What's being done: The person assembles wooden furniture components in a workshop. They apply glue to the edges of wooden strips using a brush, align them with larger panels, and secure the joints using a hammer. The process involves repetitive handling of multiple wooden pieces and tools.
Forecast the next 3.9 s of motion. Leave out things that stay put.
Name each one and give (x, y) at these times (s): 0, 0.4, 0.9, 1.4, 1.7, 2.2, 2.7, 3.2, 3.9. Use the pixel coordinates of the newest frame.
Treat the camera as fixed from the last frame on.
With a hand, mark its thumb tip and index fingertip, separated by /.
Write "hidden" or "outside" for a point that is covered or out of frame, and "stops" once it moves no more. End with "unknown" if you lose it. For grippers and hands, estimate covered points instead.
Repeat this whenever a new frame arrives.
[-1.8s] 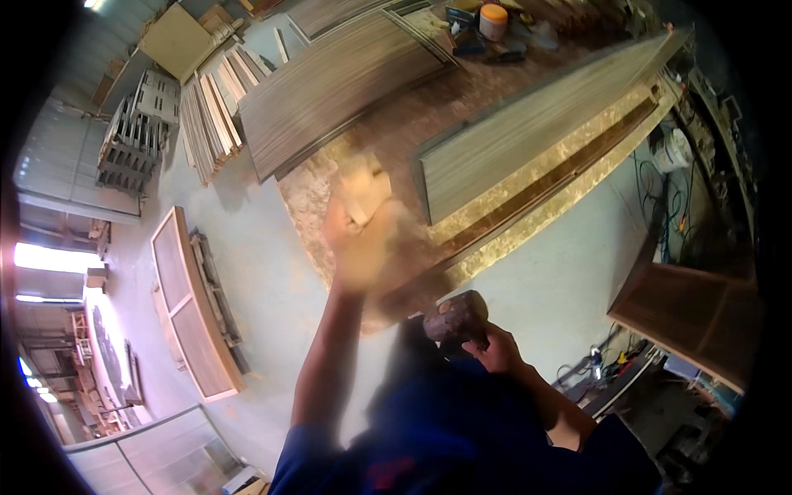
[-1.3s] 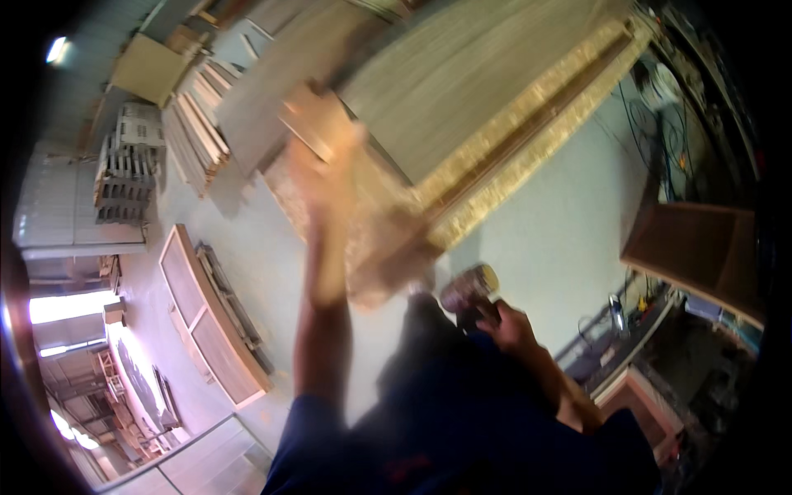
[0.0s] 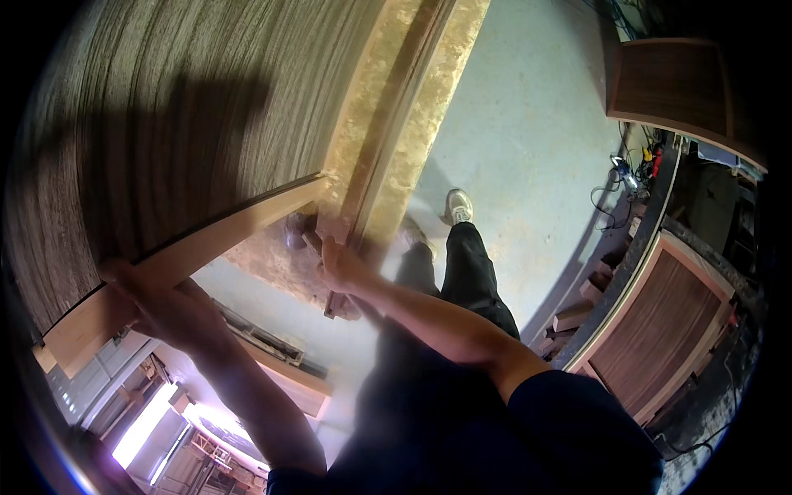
wooden-handled mallet: (309, 238) (303, 240) (297, 275) (287, 284) (292, 282) (303, 237) (326, 235) (593, 38) hidden
light wooden rail with tenon ends: (186, 256) (186, 254) (174, 256) (159, 254) (148, 254) (143, 236) (182, 222) (251, 181) hidden
left hand: (156, 244)/(103, 254) (152, 257)/(101, 266) (156, 219)/(114, 240) (113, 212)/(101, 212) (128, 198)/(94, 198) (157, 168)/(119, 183) (209, 221)/(169, 219) (481, 102)/(462, 77) outside
right hand: (320, 273)/(324, 254) (317, 271)/(328, 265) (327, 284)/(326, 275) (317, 287)/(315, 283) (315, 278)/(321, 271) (318, 244)/(326, 231) (358, 258)/(343, 242) (610, 77)/(613, 74) unknown

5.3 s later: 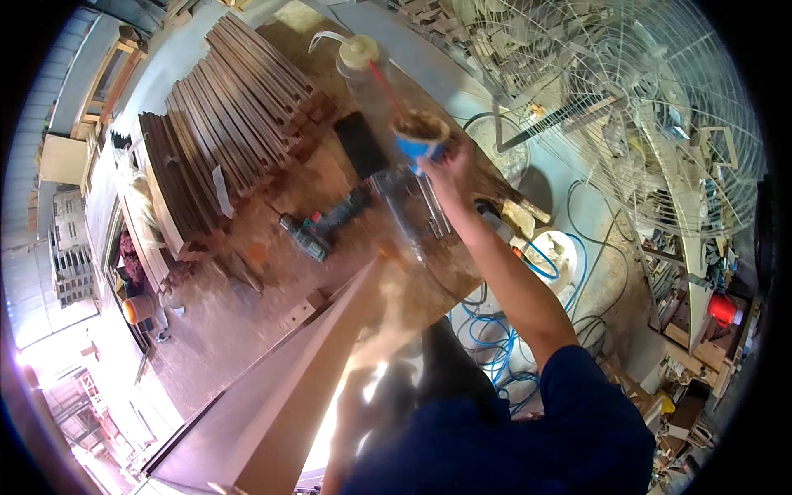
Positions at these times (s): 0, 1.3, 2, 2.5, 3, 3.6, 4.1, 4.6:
blue glue cup: (420, 136) (322, 445) (318, 426) (309, 422) (309, 419) (329, 437) (332, 438) (336, 437)
red-handled glue brush: (391, 97) (318, 477) (313, 453) (306, 448) (320, 436) (324, 381) (318, 384) (331, 374)
left hand: (384, 390)/(373, 372) (337, 452)/(308, 439) (334, 437)/(312, 419) (326, 434)/(303, 415) (330, 433)/(311, 413) (342, 440)/(330, 429) (346, 442)/(332, 430) (349, 442)/(336, 429)
right hand: (420, 157)/(441, 131) (322, 480)/(316, 477) (319, 458)/(311, 455) (307, 454)/(303, 448) (324, 443)/(320, 436) (323, 382)/(326, 378) (315, 385)/(320, 381) (327, 372)/(335, 370)

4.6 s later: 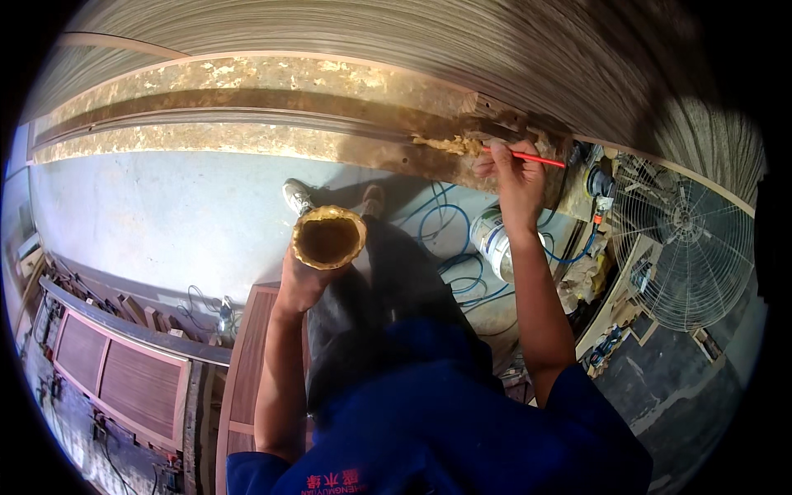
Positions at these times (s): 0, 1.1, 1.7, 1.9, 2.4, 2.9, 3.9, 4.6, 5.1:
blue glue cup: (329, 240) (350, 238) (352, 239) (354, 239) (359, 241) (382, 233) (639, 205) (649, 217) (647, 224)
red-handled glue brush: (485, 150) (497, 163) (484, 151) (487, 151) (479, 161) (552, 204) (693, 267) (754, 224) (758, 227)
left hand: (350, 260)/(343, 226) (366, 260)/(357, 221) (368, 268)/(355, 217) (369, 267)/(356, 218) (376, 269)/(363, 222) (387, 257)/(375, 208) (629, 251)/(643, 209) (642, 255)/(655, 223) (648, 261)/(650, 214)
right hand: (498, 144)/(498, 151) (506, 155)/(506, 161) (490, 148)/(490, 152) (495, 147)/(497, 152) (489, 161)/(491, 164) (564, 213)/(565, 208) (702, 279)/(700, 269) (758, 243)/(758, 230) unknown

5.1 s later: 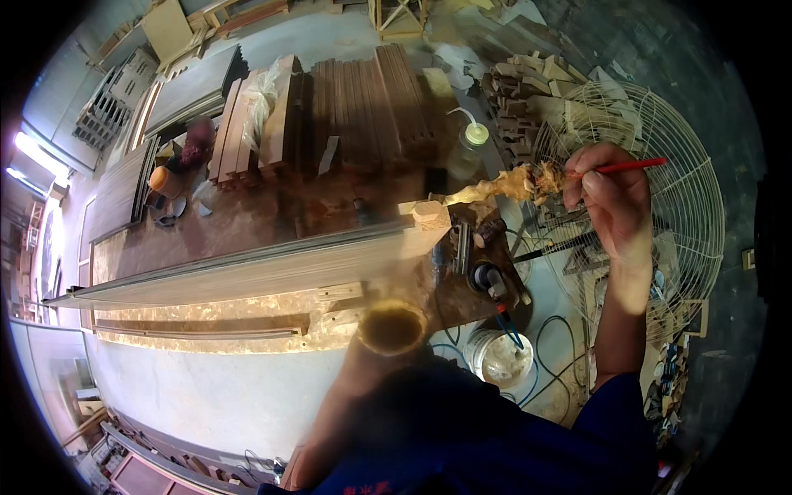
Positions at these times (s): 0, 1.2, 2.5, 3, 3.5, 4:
blue glue cup: (392, 329) (418, 308) (386, 321) (394, 324) stops
red-handled glue brush: (559, 177) (483, 313) (573, 231) (577, 228) (574, 228) (562, 241)
left hand: (418, 355)/(409, 315) (433, 335)/(410, 287) (415, 350)/(406, 313) (422, 352)/(417, 322) (418, 358)/(411, 314) (419, 357)/(413, 313)
right hand: (592, 176)/(580, 164) (469, 321)/(471, 314) (609, 228)/(602, 235) (615, 224)/(608, 226) (610, 231)/(606, 231) (597, 237)/(593, 241)

